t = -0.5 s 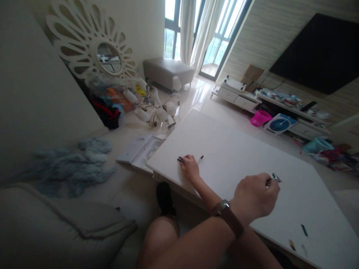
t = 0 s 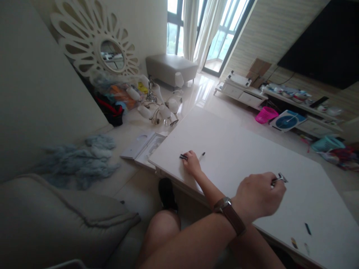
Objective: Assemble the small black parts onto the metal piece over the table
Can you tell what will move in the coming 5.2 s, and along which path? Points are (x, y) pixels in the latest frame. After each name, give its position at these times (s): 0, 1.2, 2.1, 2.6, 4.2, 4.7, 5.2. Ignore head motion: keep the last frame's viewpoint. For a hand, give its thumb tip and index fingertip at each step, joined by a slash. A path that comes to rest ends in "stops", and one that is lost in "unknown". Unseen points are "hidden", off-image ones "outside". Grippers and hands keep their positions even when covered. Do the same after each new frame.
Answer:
black and silver razor handle: (276, 181) (275, 181) (274, 182) (274, 181) (260, 181) (270, 197) (275, 203)
small black razor cartridge: (183, 155) (183, 155) (182, 157) (182, 157) hidden (303, 197) (318, 211)
left hand: (282, 182)/(279, 191) (282, 183)/(278, 193) (281, 183)/(278, 193) (280, 183)/(276, 193) (269, 168)/(274, 183) (283, 185)/(283, 195) (287, 197)/(283, 200)
right hand: (185, 159)/(183, 156) (183, 159)/(182, 156) (184, 156)/(182, 157) (185, 157)/(182, 159) (241, 177)/(244, 179) (299, 196)/(299, 199) (308, 207)/(308, 205)

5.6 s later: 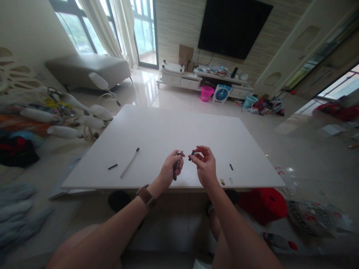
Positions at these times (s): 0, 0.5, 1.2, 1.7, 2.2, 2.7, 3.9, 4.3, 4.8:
black and silver razor handle: (177, 165) (161, 158) (158, 164) (171, 156) (174, 158) (174, 159) (176, 158) stops
small black razor cartridge: (192, 155) (191, 156) (187, 158) (186, 151) (180, 154) (180, 154) (185, 150) (188, 149) (189, 152)
left hand: (182, 156)/(184, 157) (169, 147)/(168, 150) (165, 156)/(171, 159) (178, 156)/(173, 156) (181, 159)/(175, 160) (181, 160)/(175, 160) (182, 159)/(179, 159) (182, 157)/(180, 157) (180, 156)/(179, 155)
right hand: (191, 157)/(198, 148) (189, 155)/(193, 150) (187, 161)/(190, 156) (186, 153)/(190, 151) (181, 156)/(183, 152) (182, 156)/(182, 153) (187, 153)/(187, 150) (189, 151)/(190, 151) (192, 151)/(194, 152)

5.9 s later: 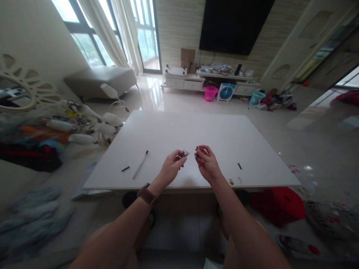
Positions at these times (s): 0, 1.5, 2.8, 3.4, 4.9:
small black razor cartridge: (197, 149) (190, 155) stops
right hand: (197, 150)/(201, 148) (192, 154)/(193, 155) (192, 156)/(193, 154) (192, 154)/(192, 155) (192, 157)/(193, 159)

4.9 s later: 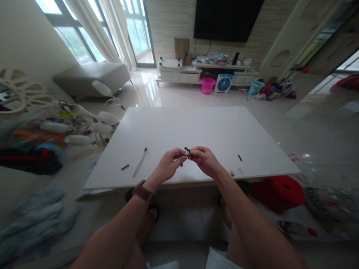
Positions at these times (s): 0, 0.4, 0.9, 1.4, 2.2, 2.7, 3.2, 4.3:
black and silver razor handle: (183, 156) (183, 157) (183, 156) (185, 157) (187, 158) (189, 158) (192, 161) (191, 159)
small black razor cartridge: (187, 150) (187, 150) (187, 150) (189, 153) (191, 153) (193, 153) (196, 157) (195, 153)
left hand: (187, 158)/(187, 159) (188, 158)/(188, 158) (187, 159)/(187, 160) (189, 161)/(188, 161) (191, 162)/(190, 164) (192, 161)/(190, 165) (196, 166)/(195, 167) (192, 161)/(193, 165)
right hand: (190, 151)/(192, 153) (190, 152)/(190, 155) (190, 155)/(192, 156) (190, 156)/(193, 157) (193, 156)/(191, 152) (196, 152)/(192, 151) (198, 157)/(196, 153) (198, 155)/(197, 156)

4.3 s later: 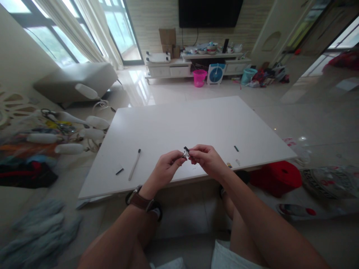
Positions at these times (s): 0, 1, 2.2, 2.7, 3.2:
black and silver razor handle: (184, 157) (182, 158) (179, 165) (177, 152) (175, 155)
small black razor cartridge: (187, 150) (186, 154) (181, 146) (177, 142) (172, 143)
left hand: (185, 158)/(186, 162) (184, 159)/(186, 165) (177, 148)/(178, 152) (182, 153)/(177, 151) (183, 152)/(174, 150)
right hand: (190, 152)/(189, 153) (188, 155)/(184, 149) (181, 152)/(179, 140) (172, 164)/(175, 151) (174, 164)/(174, 156)

